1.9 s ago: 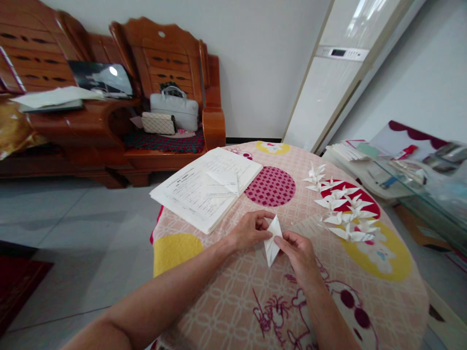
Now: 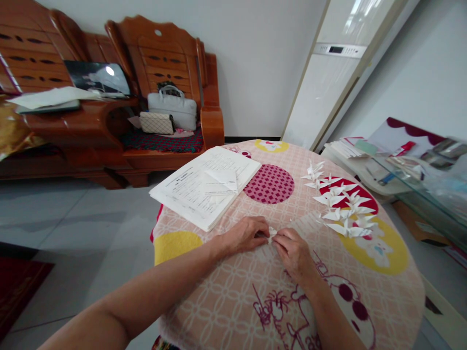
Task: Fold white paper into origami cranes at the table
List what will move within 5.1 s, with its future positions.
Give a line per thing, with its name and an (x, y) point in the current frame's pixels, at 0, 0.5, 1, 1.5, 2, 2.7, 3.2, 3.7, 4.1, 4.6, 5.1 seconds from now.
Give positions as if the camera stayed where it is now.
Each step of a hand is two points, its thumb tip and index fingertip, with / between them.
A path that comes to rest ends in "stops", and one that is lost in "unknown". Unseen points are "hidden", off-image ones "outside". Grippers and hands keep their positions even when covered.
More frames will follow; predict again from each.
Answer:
left hand: (267, 241)/(269, 242) (267, 239)/(267, 242) (265, 238)/(265, 242) (263, 235)/(264, 239) (262, 233)/(262, 239) (261, 233)/(262, 237) (265, 235)/(262, 237) (253, 231)/(261, 230) (270, 230)/(269, 230) (267, 235)/(269, 236) (269, 235)/(270, 236)
right hand: (276, 241)/(270, 245) (274, 239)/(270, 246) (272, 240)/(269, 246) (276, 238)/(273, 244) (276, 237)/(275, 242) (279, 239)/(275, 241) (275, 237)/(276, 240) (277, 238)/(276, 241) (276, 238)/(277, 240) (276, 238)/(277, 228) (277, 235)/(276, 240)

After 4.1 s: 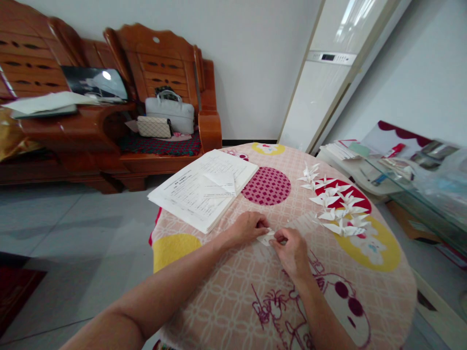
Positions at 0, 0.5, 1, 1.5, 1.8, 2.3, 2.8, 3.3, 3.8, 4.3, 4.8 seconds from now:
left hand: (267, 231)/(267, 231) (265, 236)/(266, 237) (267, 236)/(268, 237) (266, 244)/(263, 245) (265, 245)/(261, 249) (264, 239)/(265, 242) (263, 237)/(262, 240) (262, 236)/(261, 239) (263, 236)/(261, 238) (263, 236)/(261, 239) (258, 238)/(262, 238)
right hand: (274, 239)/(275, 241) (274, 239)/(275, 229) (274, 236)/(274, 240) (274, 244)/(269, 244) (273, 246)/(268, 247) (275, 241)/(272, 246) (274, 238)/(275, 246) (274, 238)/(274, 245) (274, 238)/(273, 244) stops

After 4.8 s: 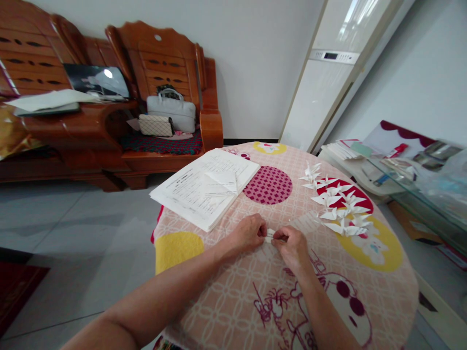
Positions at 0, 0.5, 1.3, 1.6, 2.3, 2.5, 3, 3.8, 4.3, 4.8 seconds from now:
left hand: (260, 236)/(264, 237) (271, 233)/(269, 231) (277, 239)/(273, 239) (269, 233)/(269, 229) (263, 238)/(271, 245) (267, 247)/(271, 246) (268, 243)/(269, 245) (266, 239)/(266, 242) stops

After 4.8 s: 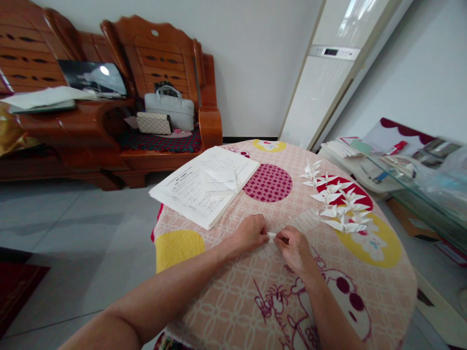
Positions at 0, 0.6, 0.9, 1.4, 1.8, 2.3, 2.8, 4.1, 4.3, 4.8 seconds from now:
partly folded white paper crane: (271, 236) (273, 236) (273, 236) (272, 236) (272, 235) (271, 235) (271, 236) (275, 235) (277, 236) (288, 250)
left hand: (264, 236)/(264, 238) (268, 240)/(269, 242) (267, 239)/(269, 243) (268, 239)/(268, 242) (266, 237)/(267, 241) (265, 236)/(264, 241) (265, 236)/(264, 240) (269, 231)/(272, 230) (270, 236)/(270, 237) (283, 252)/(278, 254)
right hand: (277, 238)/(276, 245) (277, 242)/(273, 245) (278, 241)/(274, 247) (274, 242)/(271, 243) (278, 239)/(274, 245) (277, 238)/(275, 243) (275, 239)/(276, 244) (284, 241)/(279, 238) (283, 241)/(280, 241) (289, 261)/(280, 253)

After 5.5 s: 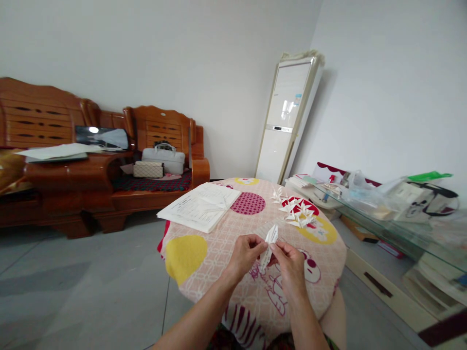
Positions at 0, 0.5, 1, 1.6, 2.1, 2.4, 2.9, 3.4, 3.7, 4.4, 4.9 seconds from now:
left hand: (267, 244)/(265, 252) (258, 243)/(258, 247) (259, 244)/(258, 240) (259, 247)/(258, 243) (259, 247)/(258, 242) (262, 247)/(258, 243) (262, 247)/(260, 249) stops

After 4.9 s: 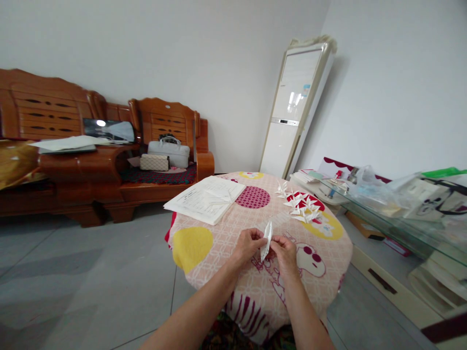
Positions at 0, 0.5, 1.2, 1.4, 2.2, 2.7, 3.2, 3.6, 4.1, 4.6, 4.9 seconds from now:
partly folded white paper crane: (266, 241) (268, 241) (265, 238) (264, 237) (266, 238) (267, 239) (266, 243) (266, 244) (267, 245) (264, 250) (264, 251)
right hand: (269, 241)/(267, 241) (269, 240)/(268, 243) (269, 241)/(265, 241) (269, 241)/(264, 240) (268, 239)/(268, 238) (269, 240)/(269, 240) (268, 241)/(268, 243) (267, 243)/(267, 245) (266, 243)/(265, 246) (264, 248)/(266, 255) (265, 249)/(266, 254)

